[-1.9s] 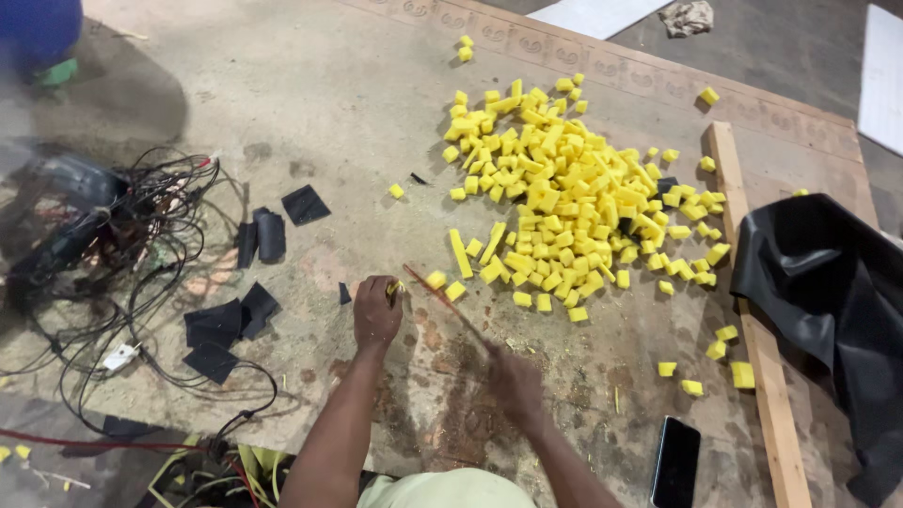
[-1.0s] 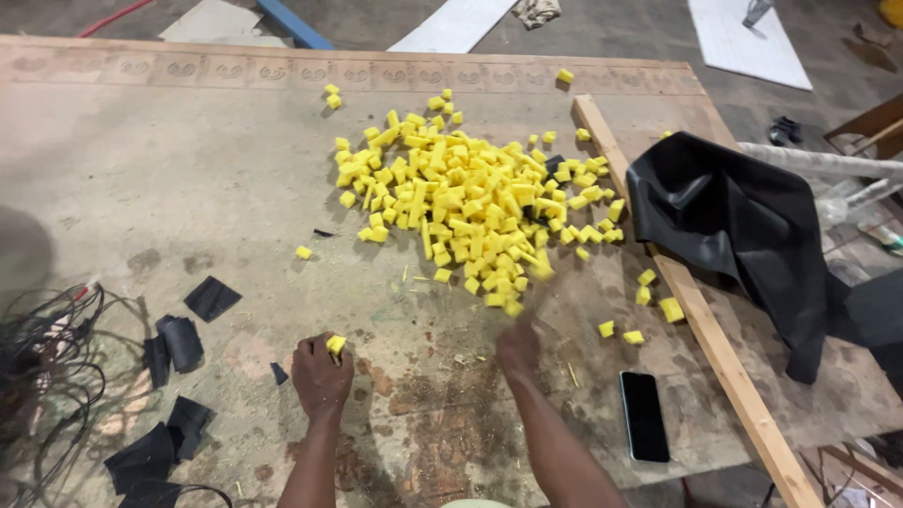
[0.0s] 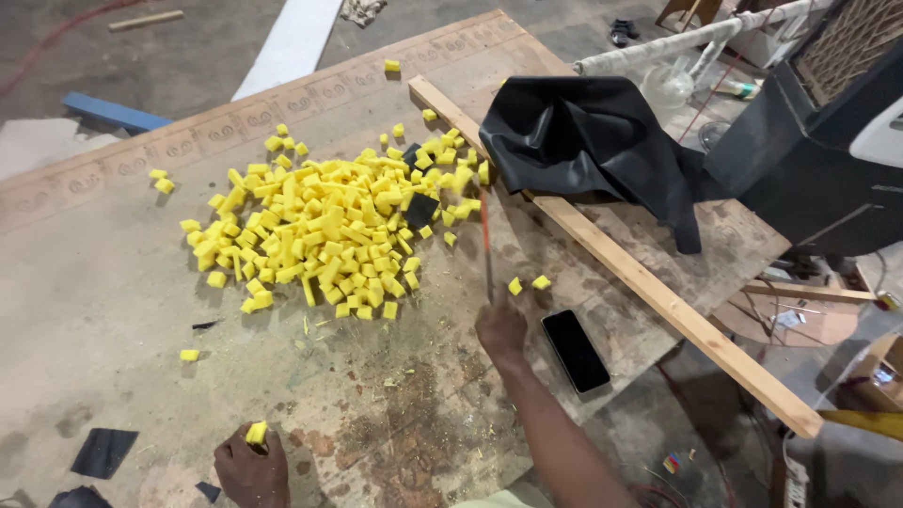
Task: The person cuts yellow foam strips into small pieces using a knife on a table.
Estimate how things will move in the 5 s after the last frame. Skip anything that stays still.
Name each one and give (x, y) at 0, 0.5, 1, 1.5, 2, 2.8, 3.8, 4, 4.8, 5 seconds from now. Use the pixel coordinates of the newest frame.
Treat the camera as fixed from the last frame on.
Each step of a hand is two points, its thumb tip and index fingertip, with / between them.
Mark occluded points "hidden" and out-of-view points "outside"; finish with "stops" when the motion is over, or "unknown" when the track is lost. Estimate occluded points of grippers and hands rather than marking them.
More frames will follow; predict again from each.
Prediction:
red and black blade knife: (487, 251) (451, 250) (443, 301) (443, 301) (443, 301) (443, 301) (443, 302) (436, 292) (461, 323) (461, 335)
short yellow foam piece: (257, 433) (256, 427) (319, 380) (320, 383) (320, 389) (324, 390) (326, 398) stops
yellow foam cube: (515, 286) (465, 265) hidden hidden hidden hidden hidden hidden hidden hidden
yellow foam cube: (542, 282) (479, 254) (437, 251) stops
left hand: (271, 431)/(247, 425) (271, 434)/(245, 426) (329, 385)/(311, 373) (334, 387)/(311, 376) (335, 396)/(313, 382) (339, 397)/(320, 382) (339, 404)/(322, 388) (336, 406)/(319, 392) stops
right hand: (486, 308)/(500, 284) (459, 310)/(474, 286) (535, 346)/(569, 320) (550, 364)/(582, 340) (566, 381)/(594, 348) (568, 386)/(574, 352) (466, 352)/(477, 340) (463, 344)/(469, 334) (479, 385)/(490, 382) (488, 390)/(493, 381)

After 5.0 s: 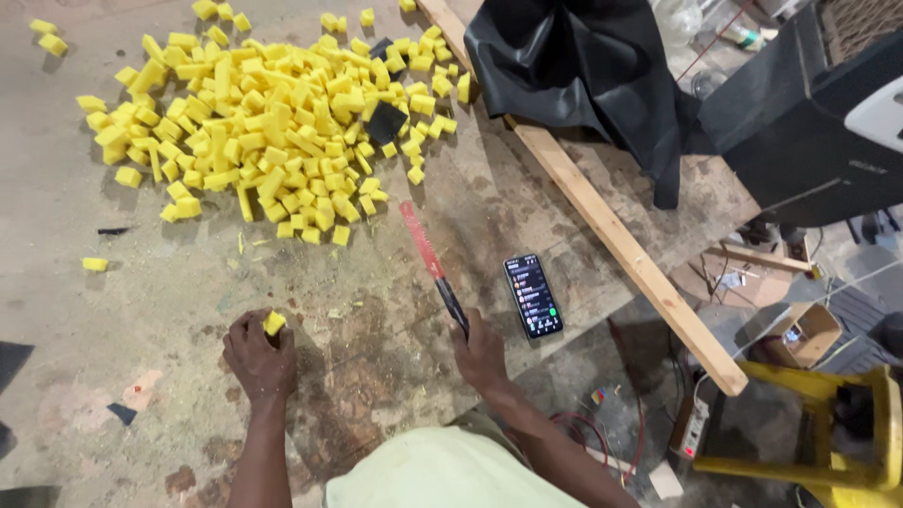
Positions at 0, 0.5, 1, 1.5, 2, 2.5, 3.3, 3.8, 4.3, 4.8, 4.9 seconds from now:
red and black blade knife: (435, 268) (445, 260) (374, 298) (312, 301) (336, 324) (360, 345) (342, 274) (363, 313) (310, 298) (354, 342) (328, 319)
short yellow foam piece: (274, 323) (274, 321) (319, 318) (325, 317) (327, 314) (329, 314) (302, 323) (336, 332) (329, 327) (330, 317) (330, 315)
left hand: (285, 332)/(267, 311) (285, 329)/(267, 310) (328, 328)/(310, 310) (320, 321)/(316, 314) (324, 322)/(318, 319) (326, 323)/(313, 321) (301, 323)/(286, 317) (307, 326)/(299, 316) (323, 325)/(317, 318) stops
right hand: (452, 325)/(459, 317) (464, 318)/(470, 322) (416, 351)/(417, 343) (361, 353)/(360, 333) (387, 382)/(384, 347) (420, 393)/(415, 377) (400, 317)/(403, 311) (411, 369)/(411, 354) (361, 350)/(367, 341) (415, 392)/(390, 351) (384, 390)/(378, 342)

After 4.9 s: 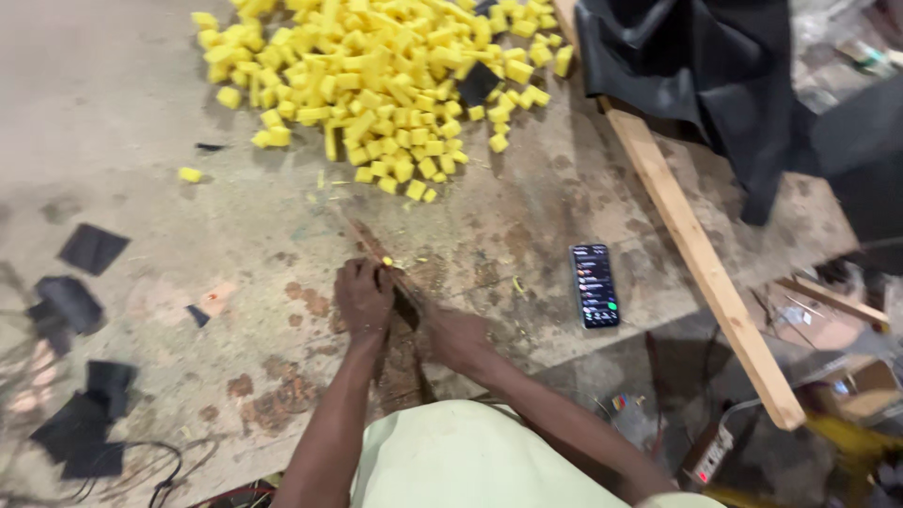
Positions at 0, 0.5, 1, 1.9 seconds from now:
red and black blade knife: (387, 265) (451, 267) (394, 270) (377, 262)
short yellow foam piece: (387, 262) (385, 282) (387, 281) (374, 272)
left hand: (383, 272)/(374, 266) (364, 263)/(357, 258) (385, 289)/(379, 278) (385, 287)/(380, 283)
right hand: (425, 345)/(426, 298) (475, 336)/(476, 316) (431, 329)/(434, 302) (415, 326)/(410, 294)

